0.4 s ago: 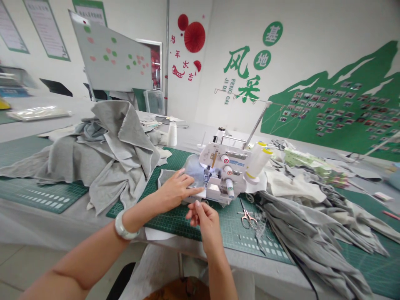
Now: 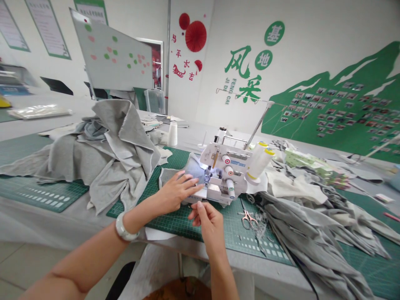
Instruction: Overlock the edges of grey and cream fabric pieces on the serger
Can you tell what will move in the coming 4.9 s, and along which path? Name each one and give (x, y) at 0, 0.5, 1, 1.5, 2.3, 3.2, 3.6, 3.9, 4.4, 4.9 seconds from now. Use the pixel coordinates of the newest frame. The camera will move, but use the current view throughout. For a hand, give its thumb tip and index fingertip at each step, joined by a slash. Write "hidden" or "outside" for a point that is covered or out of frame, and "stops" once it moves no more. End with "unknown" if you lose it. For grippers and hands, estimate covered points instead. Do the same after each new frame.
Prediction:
grey fabric piece: (178, 174) (178, 174) (179, 174) (179, 176) (170, 195) (165, 199) (162, 204) (164, 226) (164, 233) (165, 240)
rose-gold scissors: (248, 217) (248, 217) (248, 217) (248, 217) hidden (254, 223) (274, 220) (253, 212) (210, 224) (201, 216)
left hand: (181, 196)/(204, 188) (183, 198)/(203, 187) (181, 197)/(198, 185) (181, 193)/(197, 188) (194, 184)/(197, 186) (191, 190)/(195, 191) (187, 192)/(196, 186) (178, 196)/(184, 189) (180, 199)/(178, 193) (188, 209)/(183, 200)
right hand: (198, 201)/(192, 209) (199, 204)/(201, 193) (198, 205)/(202, 193) (198, 208)/(201, 193) (241, 212)/(238, 208) (255, 229)/(260, 234) (266, 222)/(267, 223) (247, 216)/(244, 211) (208, 228)/(213, 227) (199, 222)/(205, 226)

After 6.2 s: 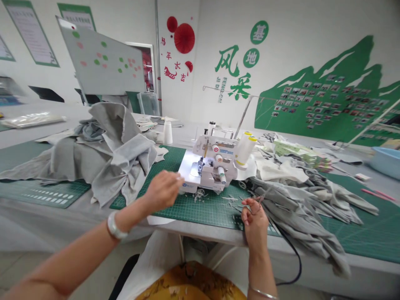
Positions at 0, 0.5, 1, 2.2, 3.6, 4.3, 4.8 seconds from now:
cream fabric piece: (281, 172) (281, 172) (281, 172) (281, 172) (281, 172) (271, 168) (291, 174)
rose-gold scissors: (258, 203) (262, 205) (253, 197) (255, 201) (244, 198) stops
bunch of fabric trimmings: (199, 196) (210, 195) (221, 202) (217, 200) (230, 191) stops
left hand: (178, 181)/(184, 175) (214, 215)/(216, 201) (221, 203)/(224, 207) (206, 201)/(209, 204) (237, 224)/(245, 213) (184, 206)/(192, 204) (189, 214)/(194, 200)
right hand: (255, 202)/(247, 202) (260, 205)/(251, 206) (255, 200)/(245, 201) (250, 195)/(250, 201) (252, 201)/(251, 201) (272, 167)/(273, 170) (325, 146)/(314, 149)

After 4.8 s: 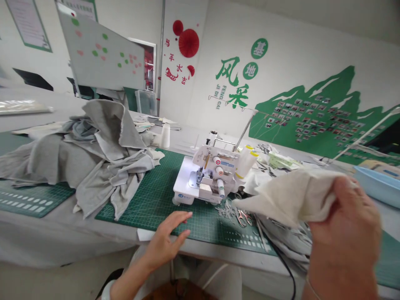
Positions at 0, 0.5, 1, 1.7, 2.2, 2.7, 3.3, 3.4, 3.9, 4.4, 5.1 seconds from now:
cream fabric piece: (294, 196) (194, 248) (187, 227) (174, 237) (159, 212) (152, 198) (151, 196) (150, 197) (151, 196) (150, 196) (164, 202)
left hand: (186, 231)/(192, 215) (165, 209)/(174, 215) (165, 200)/(165, 199) (173, 217)/(173, 224) (132, 187)/(137, 189) (195, 201)/(203, 193) (190, 201)/(200, 187) (191, 202)/(200, 187) (193, 208)/(200, 190) (193, 207)/(202, 191) (187, 182)/(193, 178)
right hand: (337, 177)/(325, 178) (224, 206)/(223, 208) (217, 214)/(218, 215) (191, 199)/(200, 204) (205, 186)/(209, 190) (199, 183)/(200, 187) (197, 192)/(196, 186) (196, 193)/(197, 186) (196, 202)/(196, 192) (198, 204)/(197, 188) (198, 205)/(196, 190)

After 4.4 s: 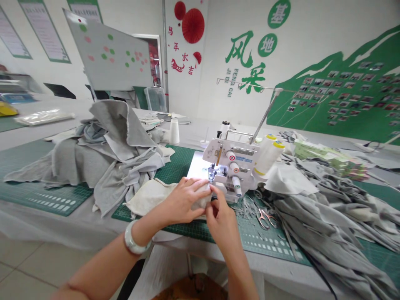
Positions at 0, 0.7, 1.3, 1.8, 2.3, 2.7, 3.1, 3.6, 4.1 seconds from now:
cream fabric piece: (159, 197) (174, 204) (161, 198) (161, 198) (162, 199) (163, 199) (158, 196) stops
left hand: (205, 209)/(214, 191) (197, 183)/(203, 178) (205, 195)/(211, 188) (206, 195)/(212, 188) (206, 198)/(212, 188) (207, 197)/(211, 186) (206, 189)/(211, 185) (207, 189)/(210, 179) (204, 191)/(209, 185)

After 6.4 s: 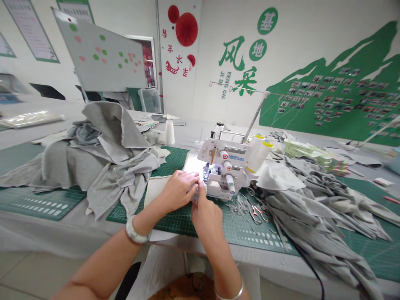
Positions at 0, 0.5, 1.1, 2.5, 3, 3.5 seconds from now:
cream fabric piece: (162, 187) (159, 191) (170, 200) (178, 227) (180, 227) (176, 227)
right hand: (198, 202)/(200, 182) (197, 200)/(199, 182) (196, 195)/(197, 188) (199, 201)/(196, 197) (202, 202)/(200, 201) (195, 205)/(192, 209)

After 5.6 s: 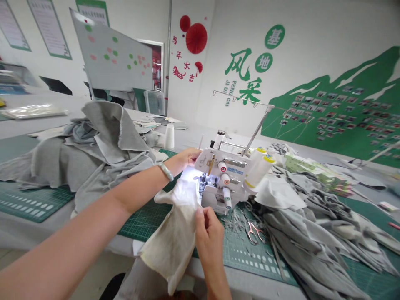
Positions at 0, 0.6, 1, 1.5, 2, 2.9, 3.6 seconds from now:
cream fabric piece: (175, 233) (170, 242) (167, 246) stops
right hand: (199, 209)/(198, 225) (194, 220)/(189, 235) (194, 222)/(190, 227) (201, 206)/(197, 196) (205, 204)/(201, 195) (202, 209)/(202, 198) (196, 209)/(192, 219)

